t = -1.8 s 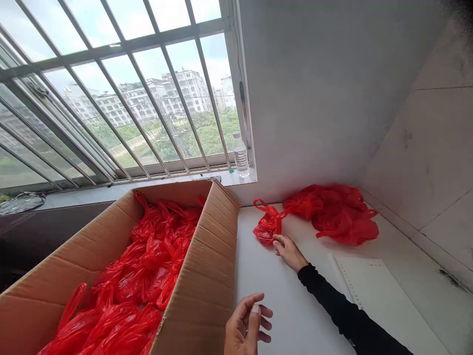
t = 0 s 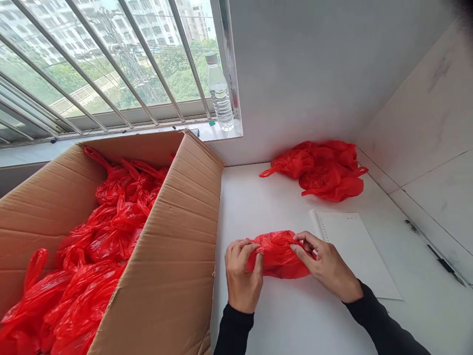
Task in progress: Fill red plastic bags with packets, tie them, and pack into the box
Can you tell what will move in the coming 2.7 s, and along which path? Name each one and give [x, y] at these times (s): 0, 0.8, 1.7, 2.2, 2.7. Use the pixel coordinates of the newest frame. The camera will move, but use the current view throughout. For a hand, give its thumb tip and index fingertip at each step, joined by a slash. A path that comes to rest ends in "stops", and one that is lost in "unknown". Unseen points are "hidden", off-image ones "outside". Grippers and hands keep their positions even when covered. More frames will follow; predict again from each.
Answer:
left hand: [259, 254]/[259, 247] [246, 262]/[248, 258] [269, 263]/[257, 250] [250, 247]/[253, 242] [249, 243]/[249, 241]
right hand: [296, 245]/[296, 246] [289, 261]/[299, 280] [288, 257]/[281, 250] [282, 256]/[276, 258] unknown

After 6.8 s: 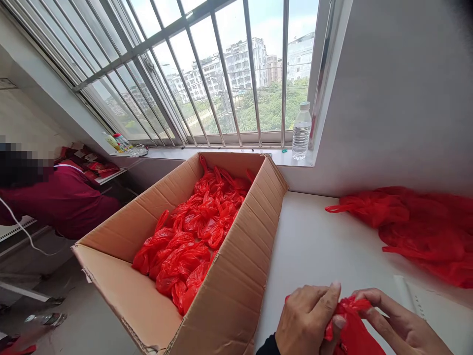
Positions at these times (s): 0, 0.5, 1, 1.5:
red plastic bag of packets: [353, 325] [331, 320] [343, 329] [337, 330]
left hand: [345, 326]/[345, 285] [290, 312]/[295, 286] [326, 328]/[324, 293] [322, 325]/[323, 293]

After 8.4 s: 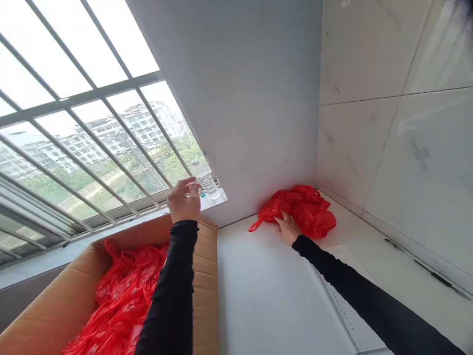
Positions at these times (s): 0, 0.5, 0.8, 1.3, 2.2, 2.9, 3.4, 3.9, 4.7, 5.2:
red plastic bag of packets: [275, 209] [279, 280] [284, 301] [295, 338] [294, 330] [301, 347] [304, 347] [309, 346] [309, 342] [306, 329]
left hand: [198, 186]/[198, 178] [264, 294]/[266, 290] [270, 308]/[275, 308] [260, 339]/[249, 313] [265, 344]/[261, 352] [276, 349]/[262, 326] [264, 332]/[263, 330] [268, 331]/[267, 328] [272, 328]/[273, 328] outside/[265, 338]
right hand: [273, 227]/[272, 218] [284, 337]/[273, 316] [285, 292]/[270, 275] [309, 293]/[296, 276] [301, 324]/[305, 340] [301, 350]/[291, 335] [308, 338]/[301, 344] [323, 319]/[314, 327] [321, 313]/[310, 313] [317, 286]/[325, 248]

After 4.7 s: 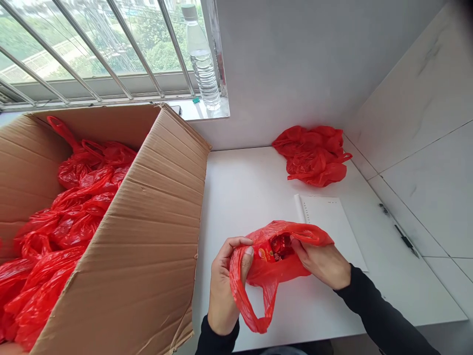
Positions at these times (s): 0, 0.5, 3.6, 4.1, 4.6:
red plastic bag of packets: [275, 256] [281, 251] hidden [279, 271] [281, 291]
left hand: [254, 251]/[253, 248] [266, 339]/[249, 262] unknown
right hand: [298, 242]/[284, 240] [311, 224]/[341, 193] unknown

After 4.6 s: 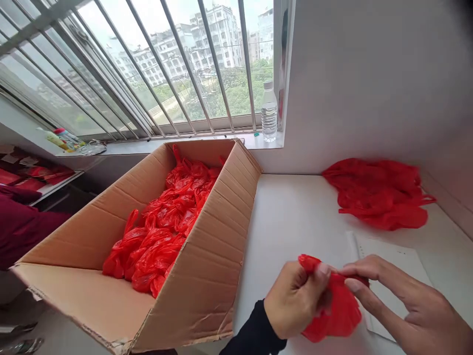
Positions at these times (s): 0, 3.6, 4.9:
red plastic bag of packets: [334, 306] [211, 186] [210, 185]
left hand: [331, 269]/[347, 302] [214, 185]/[210, 176] [213, 184]/[210, 180]

